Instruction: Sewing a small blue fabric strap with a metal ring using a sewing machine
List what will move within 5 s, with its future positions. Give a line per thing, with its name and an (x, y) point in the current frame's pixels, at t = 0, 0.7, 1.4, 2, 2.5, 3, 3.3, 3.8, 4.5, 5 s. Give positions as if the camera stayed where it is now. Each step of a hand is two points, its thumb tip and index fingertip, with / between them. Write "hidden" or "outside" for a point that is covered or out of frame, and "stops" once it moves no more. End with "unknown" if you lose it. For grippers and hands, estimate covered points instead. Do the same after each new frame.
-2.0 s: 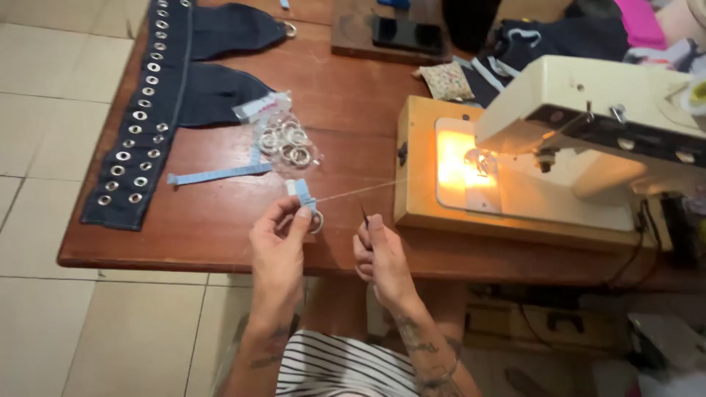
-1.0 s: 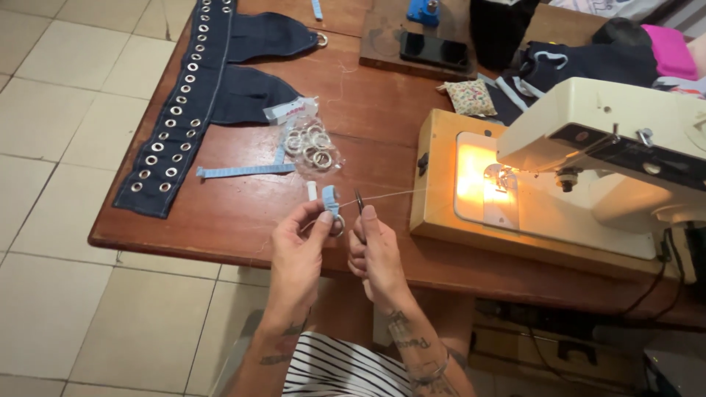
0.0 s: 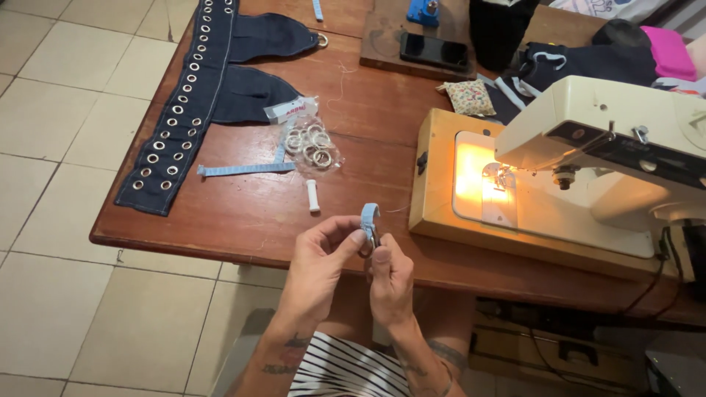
blue fabric strap with metal ring: (367, 224) (375, 232) (415, 277) (411, 287) (407, 302) (406, 295) (409, 293) (396, 306) (415, 304) (418, 304)
blue-handled thread snips: (376, 243) (404, 250) (435, 257) (436, 277) (432, 288) (437, 293) (445, 297) (436, 322) (420, 308) (422, 310)
left hand: (364, 233)/(370, 225) (370, 243)/(375, 233) (352, 220)/(383, 216) (400, 289)/(399, 273) (398, 301)/(400, 296) (395, 294)/(396, 282) (388, 297)/(387, 267) (387, 299)/(385, 292) (413, 299)/(412, 303) (417, 302)/(414, 301)
right hand: (382, 250)/(371, 269) (397, 252)/(389, 276) (407, 255)/(411, 265) (406, 275)/(417, 284) (399, 283)/(404, 289) (398, 296)/(405, 292) (404, 289)/(412, 294) (406, 319)/(403, 313) (429, 320)/(409, 325) (434, 315)/(408, 318)

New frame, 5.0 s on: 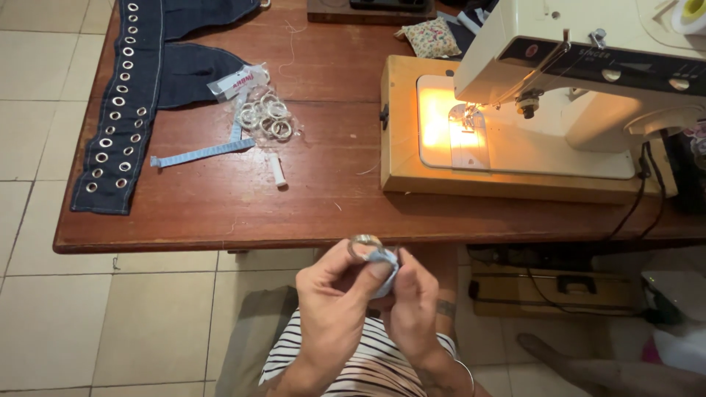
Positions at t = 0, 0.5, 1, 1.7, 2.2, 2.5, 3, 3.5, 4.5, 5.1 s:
blue fabric strap with metal ring: (389, 262) (361, 258) (345, 298) (408, 282) (347, 259) (357, 254) (341, 268) (352, 288) (371, 287) (379, 293)
blue-handled thread snips: (397, 268) (400, 270) (375, 292) (479, 245) (400, 272) (392, 277) (381, 285) (439, 259) (380, 313) (387, 308)
left hand: (388, 261)/(386, 260) (360, 270)/(351, 256) (330, 295)/(333, 302) (381, 305)/(388, 305) (346, 275)/(353, 272) (347, 283)/(352, 274) (338, 286)/(342, 277) (350, 296)/(355, 292) (364, 288)/(368, 290) (371, 293)/(378, 300)
right hand: (409, 270)/(388, 277) (367, 271)/(368, 273) (353, 306)/(359, 305) (432, 261)/(442, 254) (366, 279)/(358, 257) (350, 283)/(367, 285) (358, 293)/(371, 303) (428, 258)/(432, 252) (383, 325)/(368, 321) (388, 317)/(384, 308)

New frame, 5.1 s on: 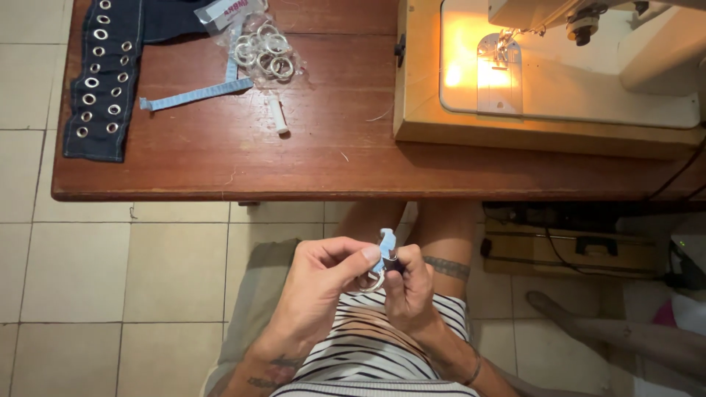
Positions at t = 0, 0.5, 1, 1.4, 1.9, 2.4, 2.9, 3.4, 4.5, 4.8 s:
blue fabric strap with metal ring: (384, 251) (351, 222) (320, 193) (319, 218) (275, 178) (242, 183) (249, 178) (236, 176) stops
blue-handled thread snips: (393, 266) (491, 242) (386, 190) (369, 194) (321, 166) (355, 135) (358, 102) stops
plain blue fabric strap: (196, 95) (196, 95) (196, 95) (196, 95) (196, 95) (196, 95) (196, 95) (196, 95) (321, 197) (367, 201)
left hand: (375, 252)/(382, 259) (347, 232)/(355, 225) (183, 205)/(171, 186) (313, 226)/(316, 215) (251, 177)/(244, 178) (215, 176)/(183, 161) (272, 184)/(267, 169) (183, 106)/(174, 76) (329, 253)/(332, 226) (299, 240)/(311, 235)
right hand: (393, 276)/(390, 265) (508, 250)/(470, 243) (350, 202)/(350, 204) (337, 204)/(344, 215) (320, 178)/(330, 171) (342, 139)/(362, 133) (298, 173)/(292, 151) (338, 160)/(334, 150) (351, 210)/(317, 201) (369, 207)/(362, 225)

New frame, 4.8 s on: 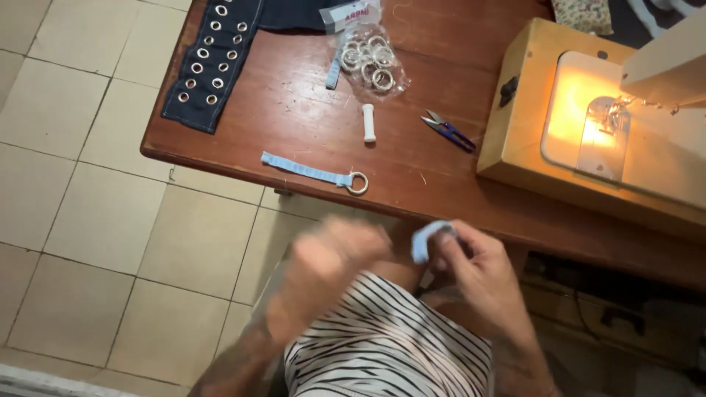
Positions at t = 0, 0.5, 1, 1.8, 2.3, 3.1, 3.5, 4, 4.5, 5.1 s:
blue fabric strap with metal ring: (316, 173) (330, 175) (338, 175) (358, 197) (363, 211) (418, 269) (417, 266) (415, 268) (417, 277) (429, 273)
plain blue fabric strap: (438, 228) (408, 187) (383, 172) (408, 199) (437, 229) (560, 298) (461, 280) (471, 283) (512, 287) (523, 270)
left hand: (374, 252)/(386, 250) (326, 168)/(329, 147) (347, 183)/(347, 167) (378, 207)/(388, 195) (383, 229)/(395, 214) (454, 290)/(448, 276) (450, 279)/(456, 277) (463, 287)/(459, 276) (474, 298)/(468, 285) (441, 256)/(462, 244)
right hand: (440, 234)/(427, 250) (412, 193)/(411, 196) (385, 176)/(383, 163) (393, 194)/(374, 177) (403, 236)/(411, 231) (461, 286)/(473, 282) (460, 296)/(478, 282) (475, 287)/(478, 274) (486, 290)/(484, 281) (501, 269)/(500, 270)

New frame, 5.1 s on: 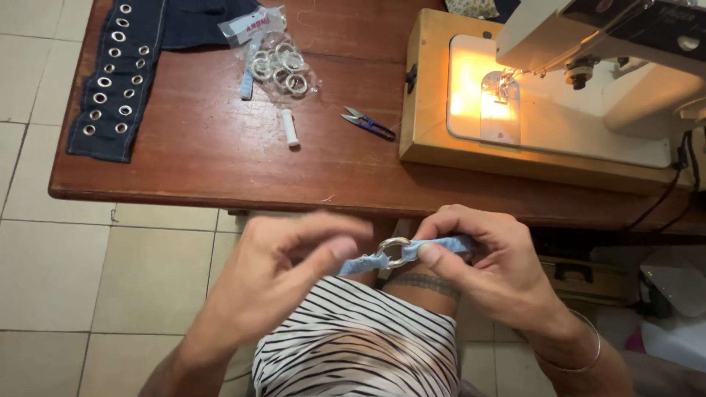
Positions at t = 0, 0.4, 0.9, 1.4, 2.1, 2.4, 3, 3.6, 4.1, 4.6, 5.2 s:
blue fabric strap with metal ring: (359, 265) (358, 250) (371, 247) (390, 239) hidden hidden (475, 212) (492, 234) (504, 247) (523, 251) (525, 262)
plain blue fabric strap: (441, 246) (447, 249) (451, 255) (468, 252) (415, 260) (425, 264) (425, 251) (459, 238) (457, 229) (453, 232) (450, 238)
left hand: (353, 246)/(374, 231) (402, 258)/(401, 258) (416, 259)/(415, 254) (432, 254)/(432, 251) (445, 259)/(435, 227) (446, 262)/(434, 237) (480, 224)/(485, 196) (465, 246)/(465, 241) (479, 238)/(464, 239) (490, 237)/(483, 244) (488, 253)/(479, 248)
right hand: (420, 249)/(420, 250) (415, 253)/(419, 256) (421, 260)/(423, 257) (438, 257)/(437, 255) (436, 254)/(461, 211) (441, 259)/(467, 211) (451, 243)/(487, 212) (443, 244)/(491, 267) (480, 249)/(475, 218) (489, 247)/(486, 251) (488, 255)/(486, 258)

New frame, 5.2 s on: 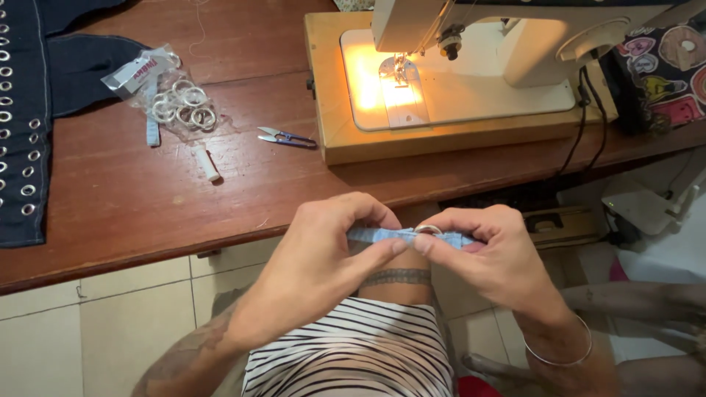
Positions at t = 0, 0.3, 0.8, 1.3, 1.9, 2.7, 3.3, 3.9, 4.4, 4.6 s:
blue fabric strap with metal ring: (452, 238) (462, 229) (475, 225) (439, 104) (425, 99) (410, 94) (419, 86) (419, 90) stops
plain blue fabric strap: (373, 235) (389, 228) (396, 220) (411, 106) (413, 79) (394, 95) (401, 89) (397, 89) (399, 95) (402, 95)
left hand: (404, 242)/(398, 238) (417, 234)/(415, 231) (430, 226)/(425, 224) (409, 113)/(407, 116) (393, 90)/(375, 79) (388, 85)/(367, 65) (391, 82)/(364, 71) (379, 108)/(374, 119) (379, 100)/(392, 108) (381, 99)/(393, 107)
right hand: (416, 241)/(417, 243) (427, 233)/(417, 232) (435, 224)/(435, 229) (421, 106)/(433, 100) (418, 85)/(442, 83) (420, 94)/(435, 51) (420, 90)/(417, 84) (425, 89)/(415, 88) (420, 100)/(417, 89) (422, 103)/(425, 102)

